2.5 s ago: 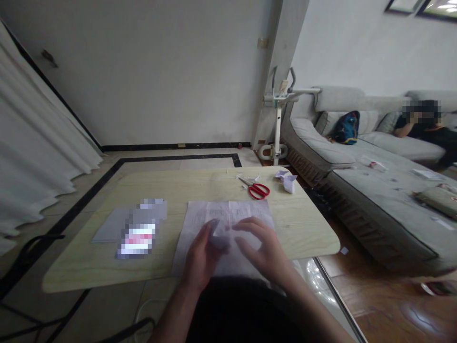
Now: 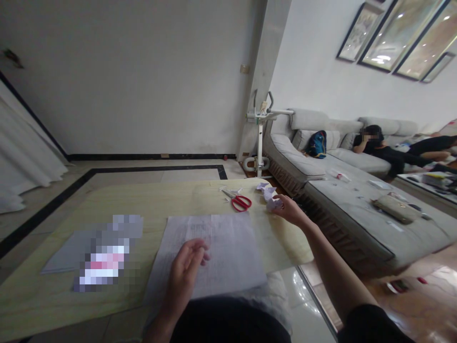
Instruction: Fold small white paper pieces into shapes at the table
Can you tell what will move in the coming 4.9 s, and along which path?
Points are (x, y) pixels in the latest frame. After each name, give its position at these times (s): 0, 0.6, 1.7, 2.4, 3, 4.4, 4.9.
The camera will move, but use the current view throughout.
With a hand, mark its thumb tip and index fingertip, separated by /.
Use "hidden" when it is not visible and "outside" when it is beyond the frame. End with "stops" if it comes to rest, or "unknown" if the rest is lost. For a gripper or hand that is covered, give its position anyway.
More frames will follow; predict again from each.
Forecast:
small white paper sheet: (73, 251) (73, 251) hidden (67, 255) (63, 253) (200, 259) (210, 254)
left hand: (203, 248)/(203, 244) (171, 238)/(172, 232) unknown
right hand: (274, 210)/(272, 199) (272, 207)/(275, 193) (252, 215)/(253, 206) (246, 222)/(246, 215) (245, 228)/(243, 224) (211, 243)/(213, 252) (220, 242)/(217, 246)

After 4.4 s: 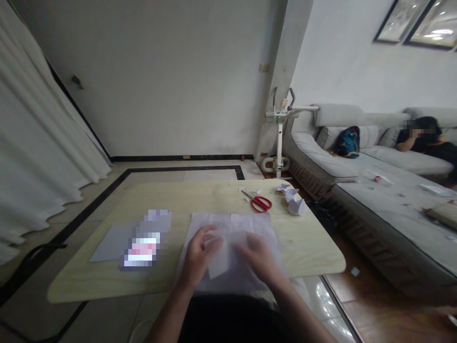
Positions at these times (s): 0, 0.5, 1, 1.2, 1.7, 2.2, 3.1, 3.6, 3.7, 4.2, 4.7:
small white paper sheet: (223, 255) (232, 251) (232, 251) (230, 250) (229, 252) (229, 260) (235, 259) stops
left hand: (221, 238)/(219, 231) (229, 239)/(228, 236) (225, 238)/(227, 234) (222, 235)/(225, 232) (225, 237)/(230, 236) (227, 239)/(233, 236) (232, 244)/(232, 250) (232, 244)/(231, 245) stops
right hand: (233, 241)/(235, 250) (241, 241)/(238, 245) (241, 241)/(238, 243) (240, 249)/(234, 241) (243, 241)/(235, 239) (235, 249)/(230, 248) (238, 242)/(241, 251) stops

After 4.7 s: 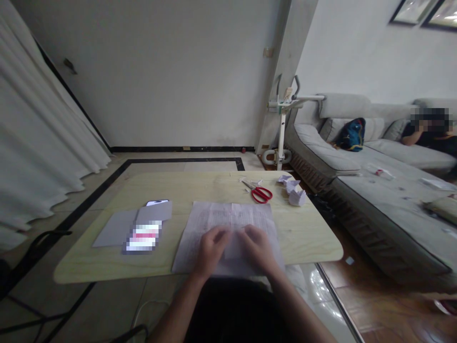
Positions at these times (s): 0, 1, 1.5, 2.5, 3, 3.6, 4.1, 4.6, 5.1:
small white paper sheet: (235, 244) (234, 244) (238, 241) (242, 234) (236, 235) stops
left hand: (231, 231)/(232, 233) (230, 231)/(232, 230) (233, 233)/(235, 235) (238, 238)/(236, 227) (230, 230)/(229, 223) (231, 231)/(232, 230) (231, 230)/(231, 232) (229, 229)/(230, 230) (229, 229)/(230, 228)
right hand: (239, 231)/(242, 242) (239, 231)/(241, 243) (245, 227)/(248, 239) (251, 222)/(252, 234) unknown

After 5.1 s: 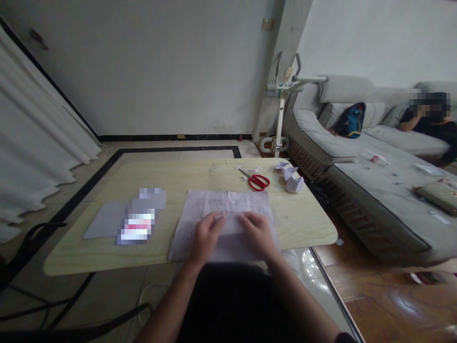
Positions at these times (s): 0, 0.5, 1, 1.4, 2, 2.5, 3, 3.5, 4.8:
small white paper sheet: (231, 225) (231, 224) (231, 220) (234, 225) (232, 231) stops
left hand: (225, 217)/(226, 216) (224, 216)/(226, 216) (223, 221)/(220, 211) (233, 226)/(234, 225) (228, 219)/(227, 226) (226, 219)/(228, 224) (229, 221)/(228, 229) (230, 221)/(230, 223) (230, 222)/(231, 222)

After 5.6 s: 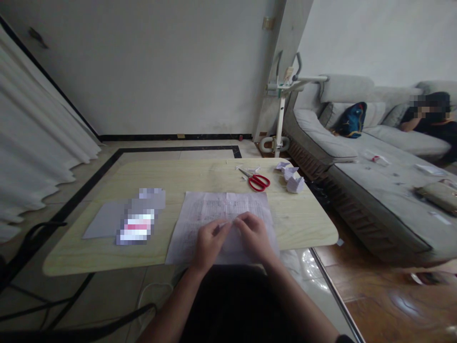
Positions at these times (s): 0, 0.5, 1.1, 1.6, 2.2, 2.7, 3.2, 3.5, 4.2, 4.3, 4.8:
small white paper sheet: (231, 235) (232, 234) (231, 234) (233, 232) (237, 231) (237, 231) (235, 231) (235, 230) (235, 228) (235, 227) (230, 224)
left hand: (231, 224)/(232, 224) (229, 221)/(230, 223) (225, 220)/(228, 221) (227, 221)/(229, 224) (231, 223)/(232, 232) (231, 225)/(228, 240) (229, 225)/(226, 242) (230, 229)/(227, 248) (229, 232)/(223, 251) (230, 231)/(225, 248) (229, 222)/(226, 233)
right hand: (236, 220)/(236, 226) (238, 219)/(239, 225) (238, 219)/(238, 225) (240, 217)/(243, 225) (244, 216)/(247, 224) (241, 215)/(243, 224) stops

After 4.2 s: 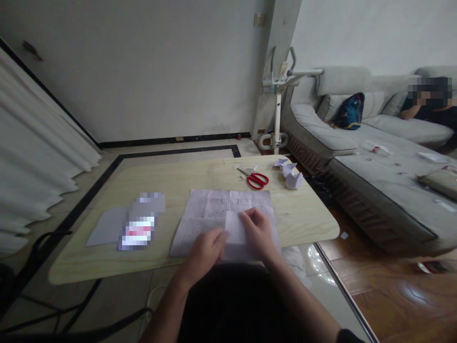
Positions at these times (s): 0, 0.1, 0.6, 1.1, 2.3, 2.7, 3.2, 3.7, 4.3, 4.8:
left hand: (229, 232)/(224, 251) (230, 232)/(225, 249) (229, 222)/(227, 233) (223, 217)/(223, 229) (220, 219)/(218, 230) (224, 218)/(224, 229) (231, 220)/(231, 226) (233, 223)/(237, 225) (233, 224)/(235, 232) (229, 219)/(232, 219)
right hand: (242, 213)/(243, 221) (242, 213)/(243, 221) (240, 215)/(241, 224) (237, 219)/(242, 229) (236, 221)/(240, 228) (237, 222)/(244, 229) (241, 215)/(244, 219) stops

